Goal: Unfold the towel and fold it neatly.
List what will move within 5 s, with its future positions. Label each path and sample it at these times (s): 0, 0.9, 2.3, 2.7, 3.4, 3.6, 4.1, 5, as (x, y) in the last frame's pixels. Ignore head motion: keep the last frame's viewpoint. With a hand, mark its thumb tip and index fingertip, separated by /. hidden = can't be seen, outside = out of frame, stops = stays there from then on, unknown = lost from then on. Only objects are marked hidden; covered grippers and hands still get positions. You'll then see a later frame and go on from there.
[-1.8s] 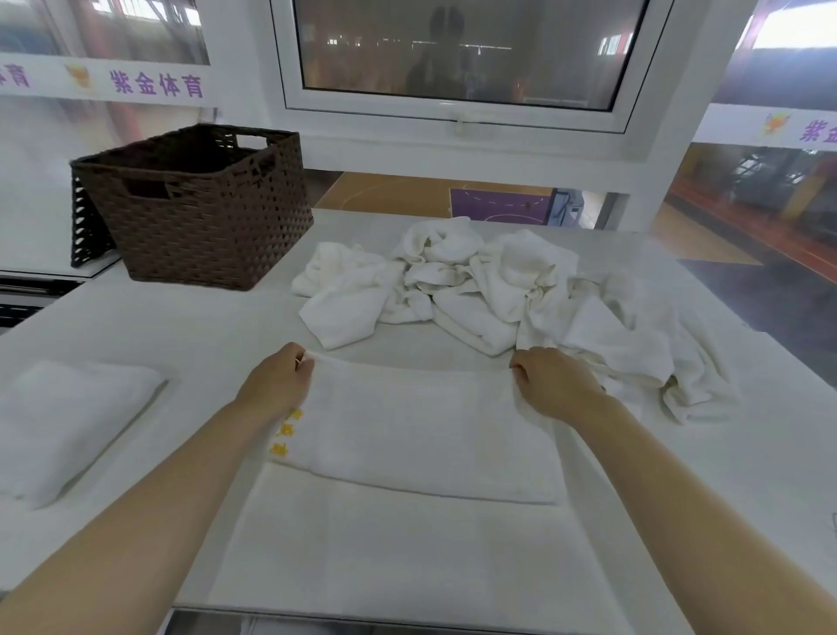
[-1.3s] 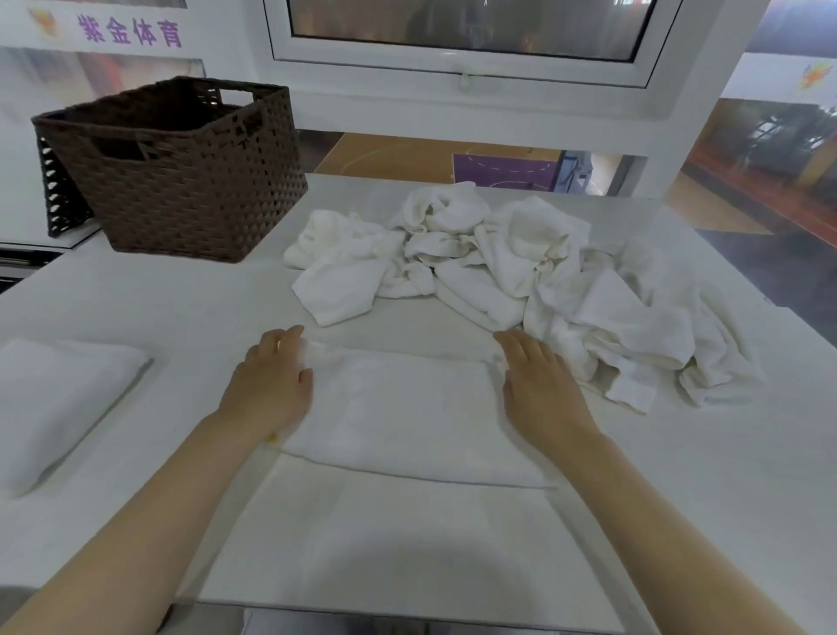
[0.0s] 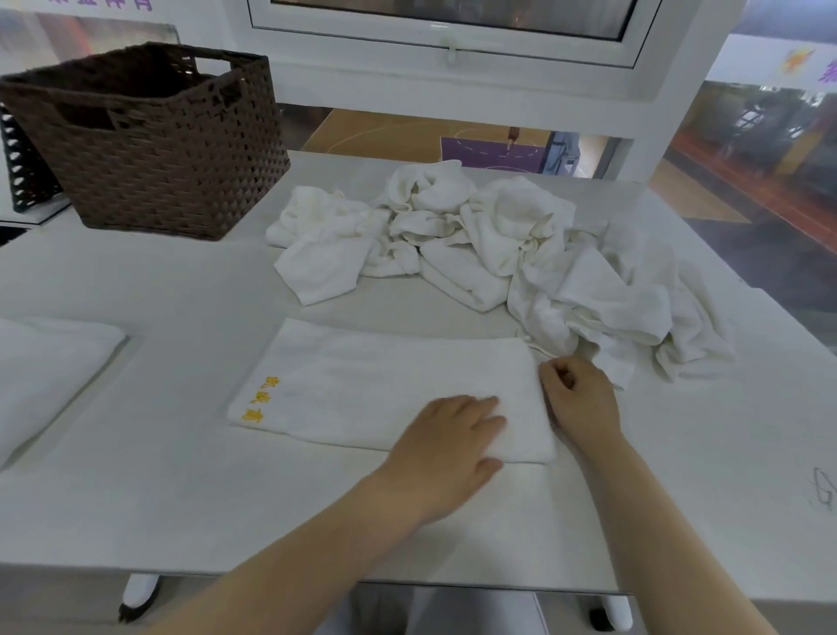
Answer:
white towel with yellow lettering: (395, 389) (401, 388) (314, 403) (321, 393) (338, 395) (338, 395) (338, 395) (308, 433)
left hand: (496, 459)/(495, 421) (519, 378)/(511, 375) (260, 446)/(243, 454) (268, 401)/(256, 365) (345, 368)/(330, 327) (342, 368)/(329, 329) (331, 365)/(332, 329) (288, 469)/(258, 414)
right hand: (546, 367)/(546, 383) (515, 299)/(530, 297) (268, 346)/(264, 348) (375, 366)/(385, 333) (410, 435)/(407, 381) (406, 425)/(409, 368) (359, 353)/(377, 323) (342, 471)/(373, 401)

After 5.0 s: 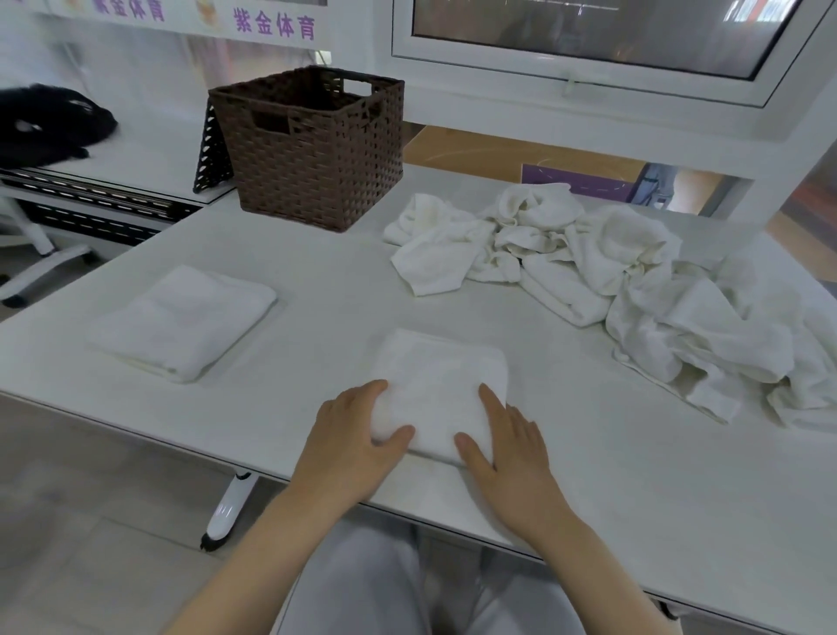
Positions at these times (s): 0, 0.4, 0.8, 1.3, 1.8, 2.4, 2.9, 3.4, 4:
white towel with yellow lettering: (438, 393) (426, 394) (413, 382) (249, 284) (163, 295) (180, 304) stops
left hand: (410, 424)/(387, 374) (405, 429)/(376, 378) (381, 400)/(381, 365) (214, 307)/(218, 271) (115, 313)/(133, 284) (179, 292)/(186, 266) (213, 279)/(220, 267) (397, 337)/(390, 308) (426, 277)/(405, 251)
right hand: (463, 432)/(484, 383) (447, 436)/(471, 381) (427, 426)/(455, 366) (264, 323)/(296, 262) (148, 336)/(199, 295) (175, 316)/(219, 283) (327, 342)/(342, 324) (430, 335)/(443, 313) (425, 295)/(443, 264)

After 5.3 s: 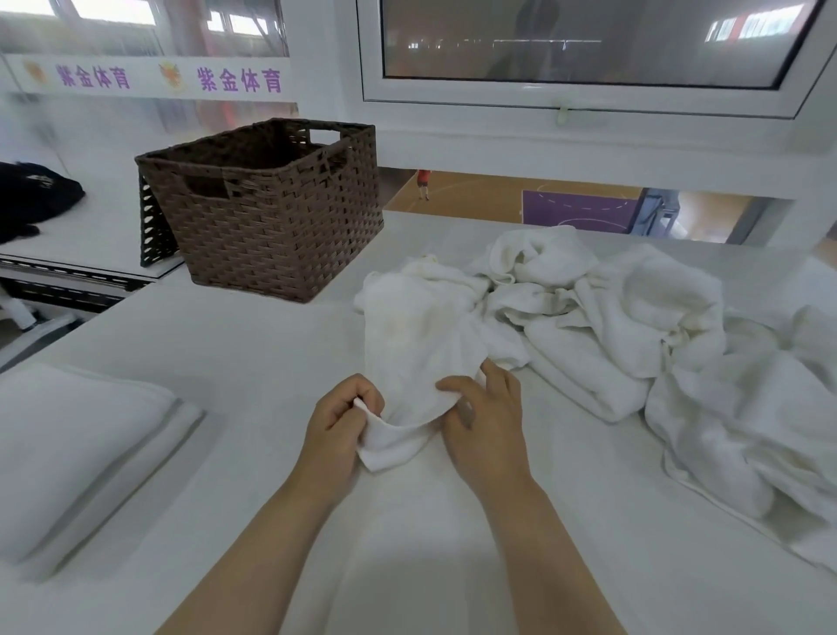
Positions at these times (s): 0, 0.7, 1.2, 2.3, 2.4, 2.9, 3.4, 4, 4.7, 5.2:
white towel with yellow lettering: (416, 356) (434, 440) (433, 484) (477, 488) (476, 506) (446, 551) (440, 567) (422, 570) (462, 560) (476, 563)
left hand: (364, 427)/(367, 424) (387, 537)/(383, 562) (397, 624)/(410, 626) (405, 617)/(430, 547) outside/(447, 630) (421, 525)/(377, 460) (346, 555)/(384, 513) (341, 553)/(328, 505) (419, 492)/(481, 473) (382, 522)/(406, 431)
right hand: (450, 408)/(439, 387) (500, 596)/outside outside outside/(465, 619) outside/(457, 571) outside outside outside outside outside

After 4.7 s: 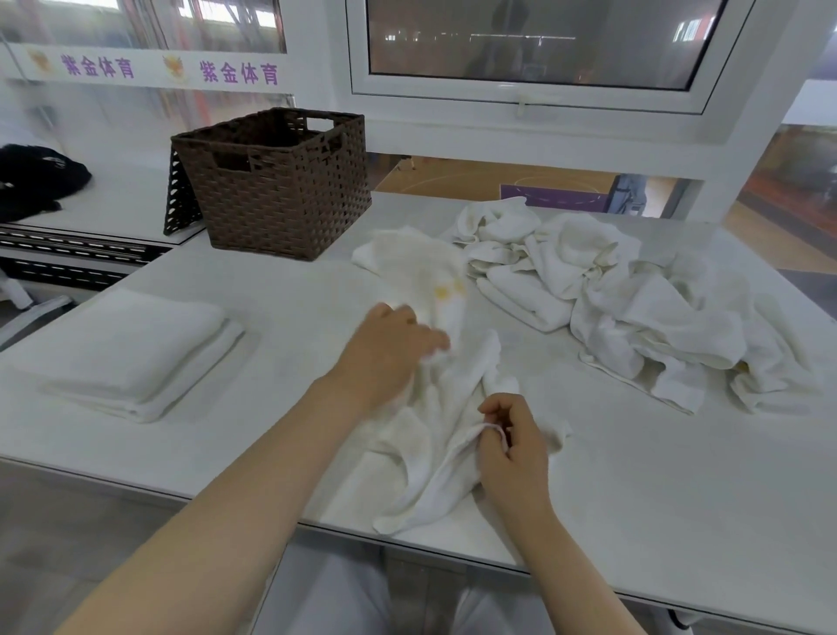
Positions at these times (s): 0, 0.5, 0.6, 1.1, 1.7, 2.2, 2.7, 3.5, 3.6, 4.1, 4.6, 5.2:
white towel with yellow lettering: (438, 393) (448, 399) (440, 398) (438, 399) (442, 383) (436, 385) (434, 383) (439, 417) (437, 413) (420, 345) (383, 321) (412, 238)
left hand: (410, 342)/(449, 336) (386, 373)/(400, 316) (378, 357)/(391, 318) (377, 447)/(386, 439) (474, 427)/(475, 404) (455, 419)/(462, 431) (469, 432)/(472, 443) (467, 383)/(461, 378) (463, 349)/(453, 344) (392, 214)/(379, 215) (302, 160)/(289, 168) (224, 47)/(221, 57)
right hand: (489, 435)/(478, 414) (488, 436)/(479, 417) (484, 436)/(474, 418) (487, 415)/(482, 414) (476, 424)/(474, 413) (494, 404)/(494, 404) (496, 404)/(495, 407) (498, 427)/(492, 422) (469, 451)/(454, 451) (444, 433)/(458, 403) (524, 338)/(539, 337) (631, 102)/(640, 141)

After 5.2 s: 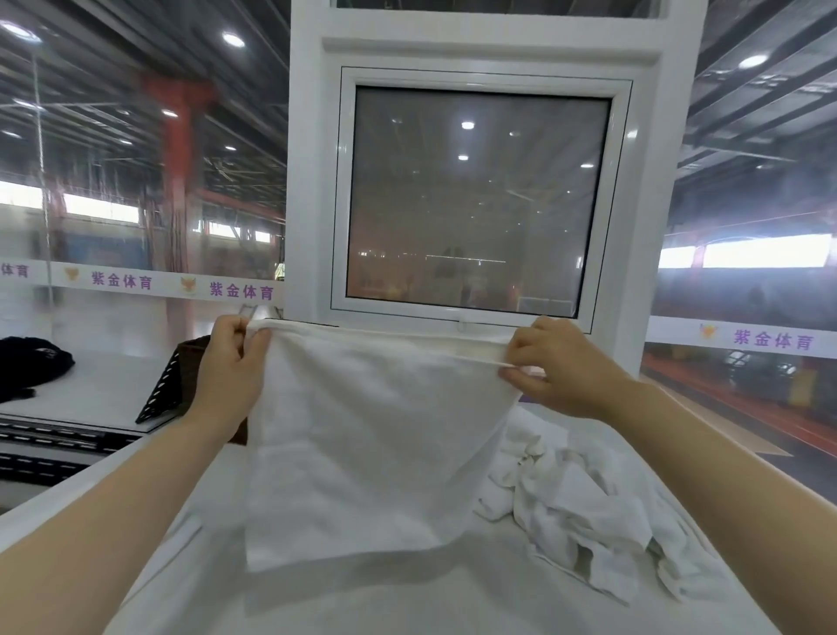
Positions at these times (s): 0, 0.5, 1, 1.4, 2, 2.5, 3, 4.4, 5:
white towel with yellow lettering: (373, 443) (361, 493) (373, 478) (382, 483) (413, 573) (401, 560) (388, 596) (399, 595) (403, 585)
left hand: (265, 326)/(260, 328) (262, 338)/(261, 336) (282, 353)/(285, 350) (294, 338)/(308, 349) (321, 445)/(315, 459) (319, 451)/(320, 459) (278, 568)/(291, 571) (278, 588)/(293, 578) (293, 599)/(302, 589)
right hand: (500, 366)/(515, 382) (490, 413)/(506, 429) (504, 393)/(532, 408) (507, 407)/(514, 414) (509, 487)/(528, 480) (510, 469)/(504, 478) outside outside/(497, 621) outside

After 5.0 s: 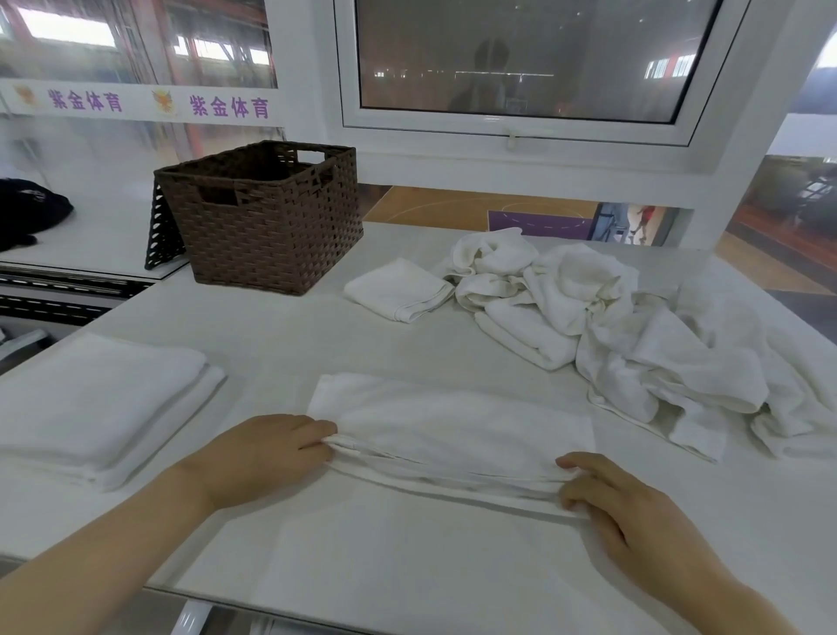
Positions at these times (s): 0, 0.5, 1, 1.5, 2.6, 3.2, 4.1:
white towel with yellow lettering: (454, 443) (449, 452) (452, 457) (452, 457) (428, 451) (350, 412) (348, 439)
left hand: (330, 455)/(340, 443) (303, 494)/(332, 473) (427, 437)/(427, 399) (366, 427)/(358, 384) (572, 467)/(575, 440) (321, 416)/(316, 398) (304, 418)/(294, 387)
right hand: (594, 505)/(572, 508) (595, 529)/(582, 514) (459, 443)/(450, 412) (550, 441)/(555, 406) (560, 391)/(568, 388) (340, 320)/(337, 314) (396, 356)/(386, 341)

